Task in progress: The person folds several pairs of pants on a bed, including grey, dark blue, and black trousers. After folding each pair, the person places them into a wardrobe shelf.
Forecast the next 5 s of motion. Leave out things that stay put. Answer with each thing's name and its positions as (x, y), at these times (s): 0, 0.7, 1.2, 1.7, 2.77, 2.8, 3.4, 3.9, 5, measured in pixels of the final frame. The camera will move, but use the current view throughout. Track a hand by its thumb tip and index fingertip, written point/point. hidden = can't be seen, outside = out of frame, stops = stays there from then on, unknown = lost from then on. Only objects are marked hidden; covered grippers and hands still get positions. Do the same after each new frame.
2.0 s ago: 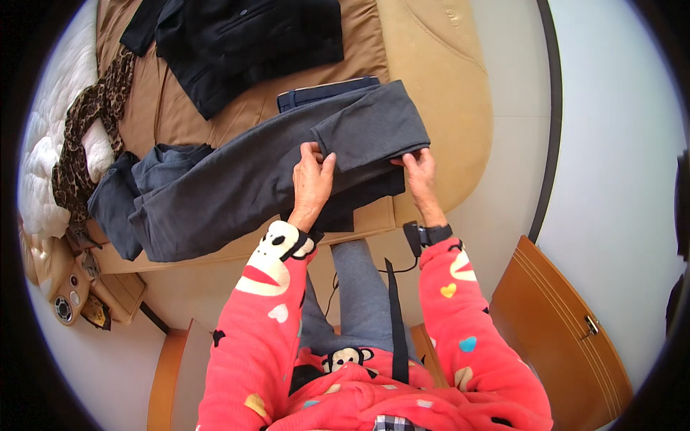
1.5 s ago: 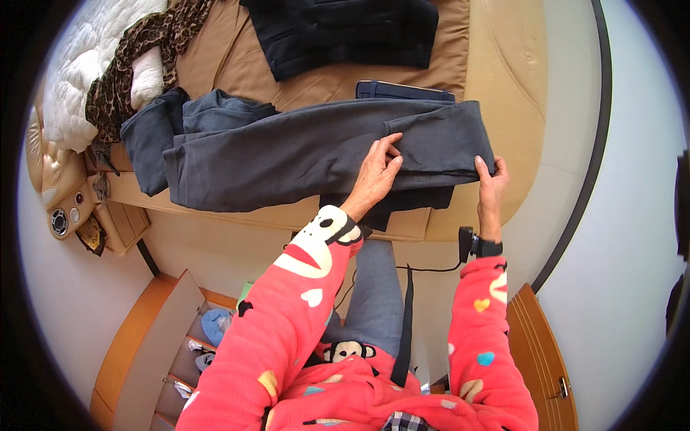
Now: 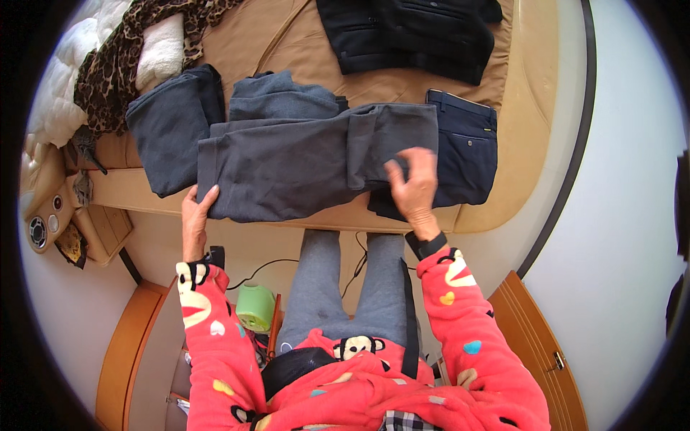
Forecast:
grey trousers: (318, 159) (409, 146) (433, 156) (429, 162) (433, 173) (432, 175) (419, 157) (389, 184) (282, 129)
left hand: (216, 186)/(211, 182) (441, 200)/(429, 178) (462, 209)/(462, 187) (375, 176)/(382, 171) (441, 156)/(429, 138) (442, 157)/(428, 138) (394, 154)/(370, 154) (343, 200)/(314, 167) (324, 175)/(305, 133)
right hand: (391, 167)/(404, 158) (433, 165)/(437, 167) (500, 172)/(481, 165) (437, 217)/(437, 182) (456, 189)/(442, 178) (462, 192)/(449, 180) (443, 182)/(443, 171) (429, 233)/(431, 198) (321, 185)/(335, 169)

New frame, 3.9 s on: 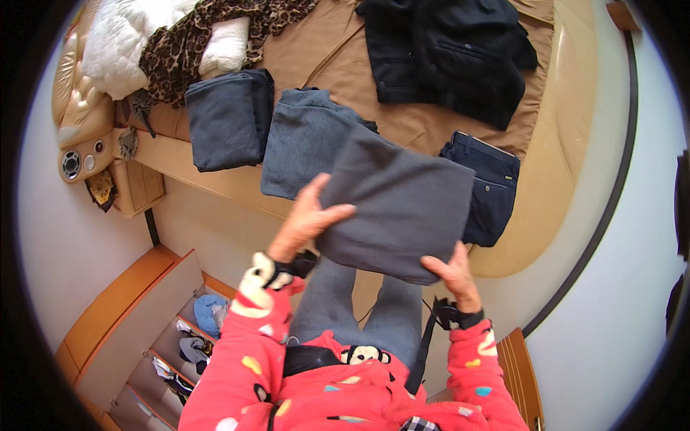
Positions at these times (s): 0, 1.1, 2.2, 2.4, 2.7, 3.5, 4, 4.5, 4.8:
grey trousers: (396, 207) (317, 141) (308, 138) (305, 144) stops
dark blue trousers: (487, 192) (487, 192) (487, 192) (487, 192) (449, 191) (477, 141) (455, 136) (471, 187) (493, 289)
left hand: (350, 211)/(335, 178) (343, 187)/(333, 148) (336, 178)/(322, 142) (332, 176)/(322, 141) (328, 169)/(319, 139) (394, 224)/(390, 204) (388, 225)/(386, 223) (378, 296)/(382, 283) (345, 401)/(352, 371)
right hand: (423, 260)/(434, 229) (339, 196)/(356, 186) (311, 153)/(312, 134) (421, 179)/(432, 163) (482, 210)/(492, 211) (569, 202)/(570, 199) (419, 242)/(425, 241) (412, 320)/(409, 290) (408, 411)/(394, 389)

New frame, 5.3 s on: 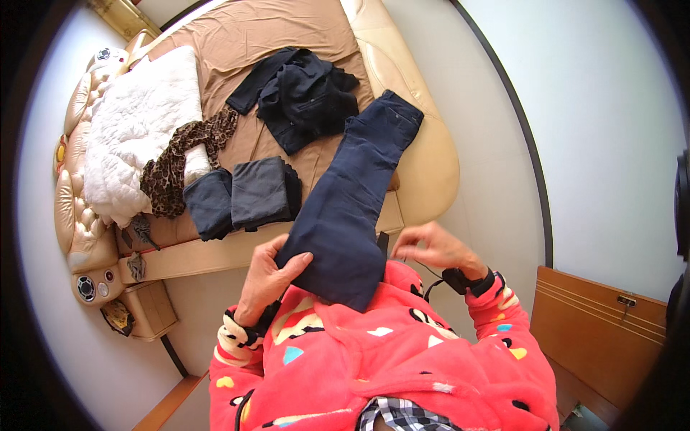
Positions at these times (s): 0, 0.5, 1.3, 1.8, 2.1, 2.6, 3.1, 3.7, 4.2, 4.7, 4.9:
dark blue trousers: (354, 189) (313, 185) (290, 198) (251, 243) (247, 249) (269, 283) (224, 312) (209, 284) (339, 264) (345, 176) (349, 180)
left hand: (309, 256)/(312, 244) (244, 298)/(229, 291) (194, 376)/(186, 389) (169, 360)/(156, 369) (168, 404)/(161, 410) outside outside (127, 304)/(121, 305) (230, 252)/(235, 253) (249, 265)/(249, 266) (272, 257)/(269, 256)
right hand: (400, 252)/(395, 250) (379, 144)/(371, 138) (381, 131)/(374, 127) (396, 186)/(387, 172) (375, 191)/(367, 175) (338, 168)/(307, 163) (345, 146)/(342, 141) (470, 84)/(473, 81) (531, 187)/(537, 191) (409, 114)/(417, 111) (370, 186)/(368, 174)

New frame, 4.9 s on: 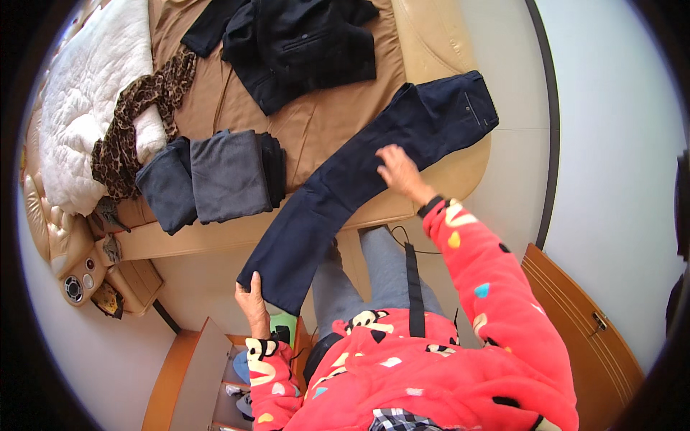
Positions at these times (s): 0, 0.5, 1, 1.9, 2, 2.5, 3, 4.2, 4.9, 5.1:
dark blue trousers: (356, 172) (384, 146) (381, 154) (389, 149) (388, 149) (419, 129) (424, 128) (396, 138) (392, 138) (387, 143)
left hand: (255, 273)/(250, 269) (332, 228)/(324, 229) (298, 235)/(294, 234) (297, 203)/(295, 202) (299, 208)/(297, 205) (376, 177)/(371, 179) (368, 162)/(352, 168) (352, 145)/(358, 149) (361, 133)/(349, 137) (351, 134)/(342, 140)
right hand: (382, 170)/(381, 154) (339, 261)/(339, 218) (350, 193)/(356, 190) (361, 182)/(373, 175) (359, 198)/(363, 179) (388, 192)/(397, 178) (423, 154)/(418, 152) (413, 178)/(404, 158) (414, 138)/(426, 116) (394, 134)/(400, 110)

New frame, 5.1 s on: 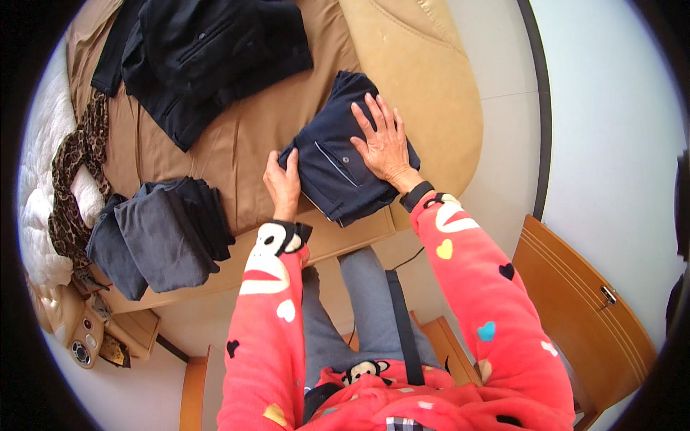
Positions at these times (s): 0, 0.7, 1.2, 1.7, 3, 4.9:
dark blue trousers: (345, 151) (344, 151) (425, 109) (426, 80) stops
black trousers: (205, 38) (205, 38) (205, 38) (196, 28) (284, 194) outside
left hand: (294, 150)/(285, 158) (339, 195)/(332, 190) (363, 140)/(348, 138) (190, 78)/(175, 89) (401, 358)/(396, 353) outside
right hand: (352, 140)/(354, 105) (388, 157)/(388, 133) (464, 137)/(463, 125) (439, 193)/(444, 179) (354, 239)/(343, 236) (343, 400)/(335, 389)

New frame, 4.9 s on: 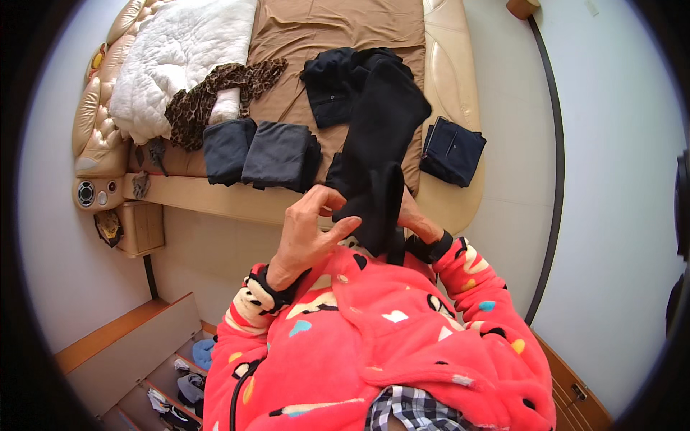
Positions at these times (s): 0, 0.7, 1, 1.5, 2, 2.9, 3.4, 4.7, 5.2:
black trousers: (375, 151) (355, 186) (339, 201) (349, 216) (326, 222) (325, 208) (307, 213) (309, 203) (278, 215)
left hand: (357, 224)/(344, 195) (304, 165)/(318, 166) (320, 185)/(334, 182) (319, 205)/(338, 191) (288, 240)/(302, 208) (196, 158)/(205, 151) (89, 195)/(89, 176) (131, 220)/(137, 178) (280, 216)/(281, 163)
right hand: (369, 192)/(367, 188) (401, 182)/(410, 158) (339, 221)/(352, 192) (380, 232)/(385, 214) (353, 241)/(365, 226) (532, 180)/(531, 165) (644, 252)/(649, 243) (614, 277)/(618, 260) (310, 258)/(304, 244)

